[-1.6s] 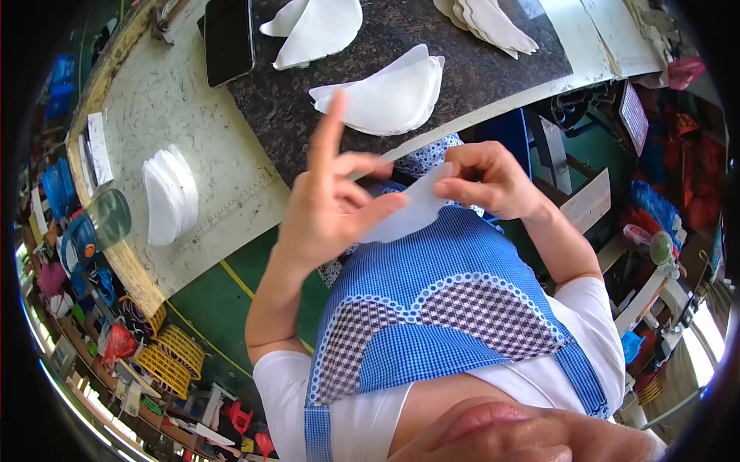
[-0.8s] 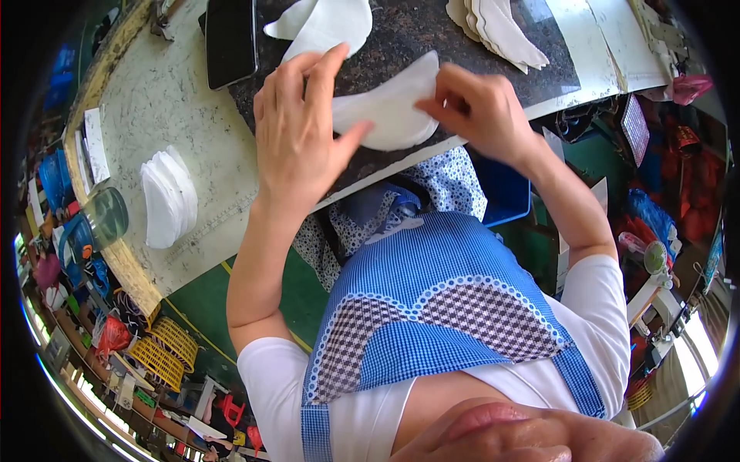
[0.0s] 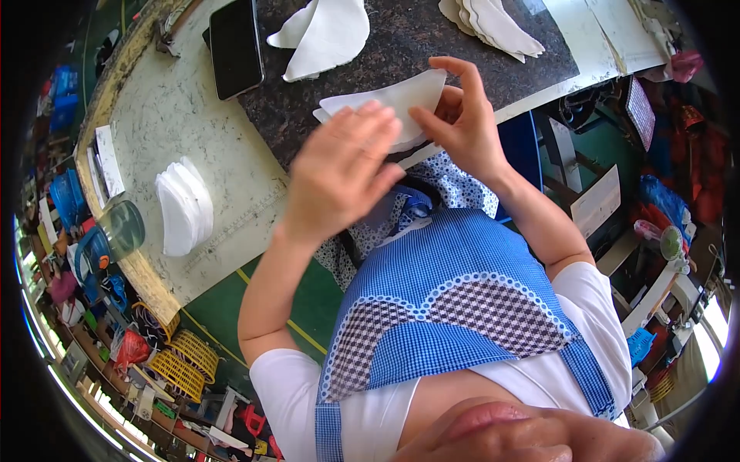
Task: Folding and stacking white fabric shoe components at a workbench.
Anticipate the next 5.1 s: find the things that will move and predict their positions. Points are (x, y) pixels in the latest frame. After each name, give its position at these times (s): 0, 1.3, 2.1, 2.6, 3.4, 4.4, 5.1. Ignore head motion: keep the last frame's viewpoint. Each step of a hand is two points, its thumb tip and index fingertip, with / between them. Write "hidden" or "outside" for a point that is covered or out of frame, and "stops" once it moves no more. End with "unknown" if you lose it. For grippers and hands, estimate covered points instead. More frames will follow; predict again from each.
white crescent fabric piece: (399, 106) hidden (411, 120) (411, 120) hidden hidden hidden
white scalloped adhesive fabric piece: (504, 28) (419, 121) (402, 127) (406, 189) (384, 122) (397, 115) (385, 125)
tan backing paper: hidden hidden (422, 102) (518, 129) hidden hidden hidden
white crescent fabric piece: (331, 37) (331, 37) (331, 37) (331, 37) (331, 37) (331, 37) (307, 1)
left hand: (397, 168)/(398, 122) (423, 114)/(401, 115) (403, 135)/(419, 139) (265, 111)/(323, 176) (353, 125)/(319, 93) (417, 183)/(407, 136) (285, 15)/(281, 17)
right hand: (416, 113)/(434, 66) (447, 112)/(438, 109) (455, 87)/(401, 95) (556, 97)/(547, 95) (420, 111)/(432, 114) (445, 88)/(489, 91) (498, 86)/(517, 101)

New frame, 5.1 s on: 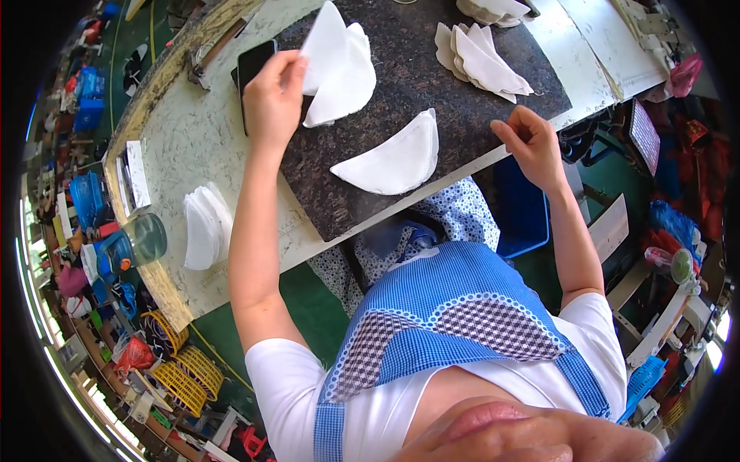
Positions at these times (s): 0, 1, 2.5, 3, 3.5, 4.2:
white crescent fabric piece: (325, 49) (345, 78) (404, 164) stops
white scalloped adhesive fabric piece: (495, 69) (495, 69) (429, 127) (418, 212) (384, 151) (366, 213)
tan backing paper: hidden hidden hidden (415, 228) (394, 124) (517, 190)
left hand: (307, 61)/(303, 61) (333, 99)/(331, 115) (440, 123)/(432, 113) (441, 200)/(440, 175) (389, 156)/(395, 158) (263, 141)/(295, 189)
right hand: (496, 126)/(515, 139) (342, 85)/(351, 96) (456, 114)/(453, 106) (459, 204)/(459, 200) (405, 125)/(381, 138) (531, 165)/(535, 163)

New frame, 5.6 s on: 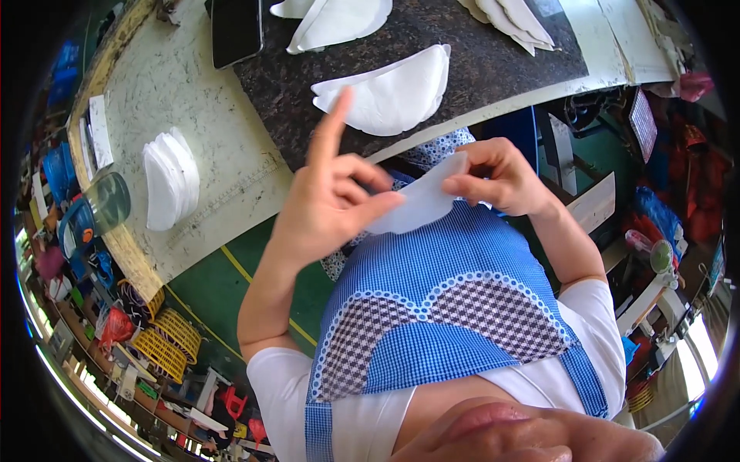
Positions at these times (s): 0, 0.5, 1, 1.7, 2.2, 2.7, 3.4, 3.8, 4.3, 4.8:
white scalloped adhesive fabric piece: (421, 201) (384, 105) (383, 99) hidden hidden hidden hidden hidden hidden hidden
white crescent fabric piece: (343, 20) (343, 20) (391, 231) (387, 79) (410, 93) (405, 92) hidden hidden (385, 89) (385, 89)
white scalloped adhesive fabric piece: hidden hidden (518, 8) outside (526, 3) outside (389, 147) (434, 168) (432, 94) (346, 159)
tan backing paper: hidden hidden hidden hidden hidden hidden hidden hidden (425, 67) (526, 144)
left hand: (399, 197)/(348, 99) (358, 107)/(325, 68) (360, 227)/(368, 214) (399, 175)/(393, 105) (379, 141)/(371, 109) (391, 139)/(392, 100) (406, 132)/(396, 128) (449, 148)/(438, 126) (491, 166)/(483, 159) (207, 74)/(254, 132)
right hand: (449, 188)/(453, 190) (415, 97)/(435, 98) (499, 164)/(478, 88) (492, 32)/(504, 10) (546, 17)/(552, 28) outside (437, 134)/(446, 124) (467, 81)/(427, 76) (435, 37)/(411, 48) (543, 124)/(550, 117)

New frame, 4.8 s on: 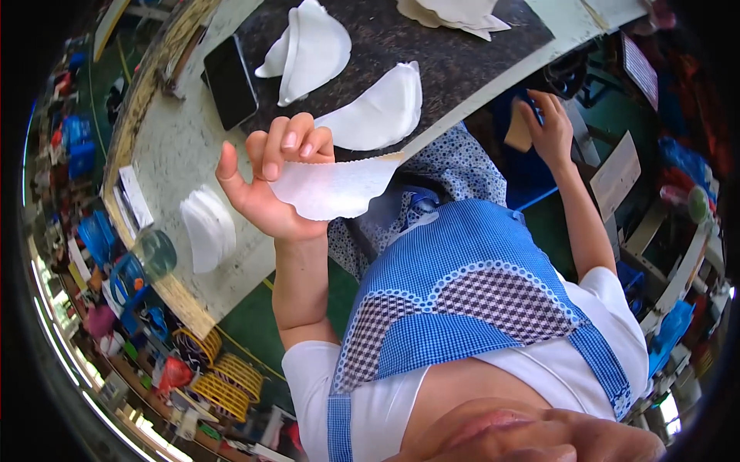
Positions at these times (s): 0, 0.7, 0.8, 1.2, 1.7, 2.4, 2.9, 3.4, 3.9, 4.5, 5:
white scalloped adhesive fabric piece: (334, 187) (356, 214) (342, 213) (342, 209) (381, 155) (377, 121) (369, 121) hidden hidden hidden hidden
white crescent fabric piece: (314, 51) (314, 51) (314, 51) (314, 51) (314, 51) (314, 51) (264, 31) (387, 106) (366, 110) stops
white scalloped adhesive fabric piece: hidden hidden hidden hidden hidden hidden (444, 8) (438, 6) (381, 98) (400, 104) (455, 132)
tan backing paper: hidden hidden hidden hidden hidden hidden hidden hidden hidden (419, 96) (452, 63)
left hand: (213, 147)/(261, 183) (222, 189)/(281, 221) (200, 192)/(258, 216) (271, 200)/(332, 177) (345, 176)/(312, 134) (328, 129)/(320, 132) (265, 60)/(254, 65) (358, 116)/(354, 73) (375, 70)/(370, 81) (411, 121)/(412, 102) (504, 267)/(468, 242)
right hand: (528, 102)/(532, 93) (417, 178)/(403, 172) (454, 137)/(440, 137) (515, 128)/(514, 138) (427, 139)/(432, 148) (404, 114)/(441, 93) (488, 40)/(499, 51) (466, 12)/(465, 1) (389, 55)/(382, 57) (422, 57)/(408, 82) (455, 14)/(442, 33)

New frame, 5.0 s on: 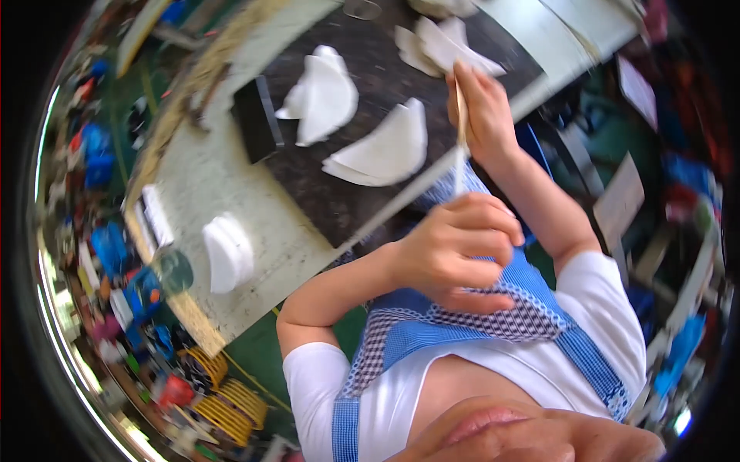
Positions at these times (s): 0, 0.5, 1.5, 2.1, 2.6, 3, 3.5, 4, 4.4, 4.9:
white scalloped adhesive fabric piece: (460, 173) (394, 235) (392, 163) hidden hidden hidden hidden hidden hidden hidden
white crescent fabric piece: (327, 98) (327, 98) (327, 98) (389, 182) (395, 148) (418, 147) (398, 153) stops
white scalloped adhesive fabric piece: hidden hidden hidden (450, 66) (453, 49) (461, 55) (423, 37) (394, 144) (397, 163) (390, 186)
tan backing paper: hidden hidden hidden hidden hidden hidden hidden hidden (448, 224) (392, 106)
left hand: (499, 288)/(468, 267) (366, 211)/(389, 203) (386, 180)/(376, 122) (325, 186)/(336, 170) (420, 211)/(403, 167) (415, 185)/(412, 163) (429, 160)/(436, 125) (394, 134)/(386, 136) (434, 187)/(415, 141) (435, 175)/(440, 175)
right hand: (465, 65)/(454, 83) (476, 191)/(472, 187) (419, 181)/(433, 168) (413, 152)/(403, 111) (471, 59)/(480, 50) (485, 61)/(492, 63) (462, 47)/(455, 45) (413, 127)/(407, 127) (447, 177)/(443, 186) (398, 112)/(394, 131)

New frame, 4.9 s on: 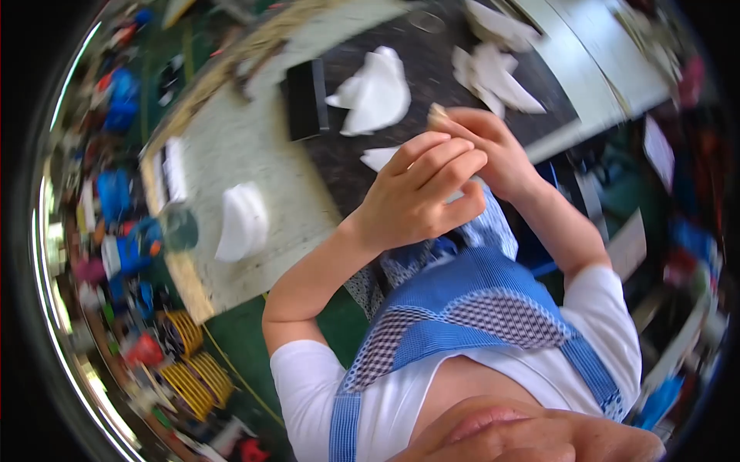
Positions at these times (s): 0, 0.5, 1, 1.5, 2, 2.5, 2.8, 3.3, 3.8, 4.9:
white scalloped adhesive fabric piece: (423, 188) (412, 207) (446, 238) (425, 168) (429, 168) (429, 168) hidden hidden hidden hidden
tan backing paper: (439, 114) (551, 192) hidden hidden hidden hidden hidden hidden hidden hidden
white crescent fabric piece: (378, 96) (378, 96) (378, 96) (378, 96) (382, 98) (398, 101) (436, 149) (375, 169) stops
white scalloped adhesive fabric piece: hidden hidden hidden hidden (490, 77) (500, 77) (492, 72) (430, 80) (445, 187) (449, 198)
left hand: (467, 185)/(472, 186) (336, 126)/(364, 175) (415, 248)/(391, 182) (399, 166)/(387, 162) (373, 97)/(360, 99) (388, 109)/(386, 121) (413, 148)/(416, 118) (474, 114)/(492, 76) (459, 151)/(449, 153) (345, 124)/(397, 183)
right hand: (445, 121)/(435, 138) (560, 174)/(565, 174) (469, 229)/(471, 232) (437, 165)/(461, 161) (496, 135)/(509, 143) (508, 97)/(520, 92) (499, 93)/(516, 88) (489, 105)/(491, 96) (482, 154)/(480, 154) (569, 103)/(559, 102)

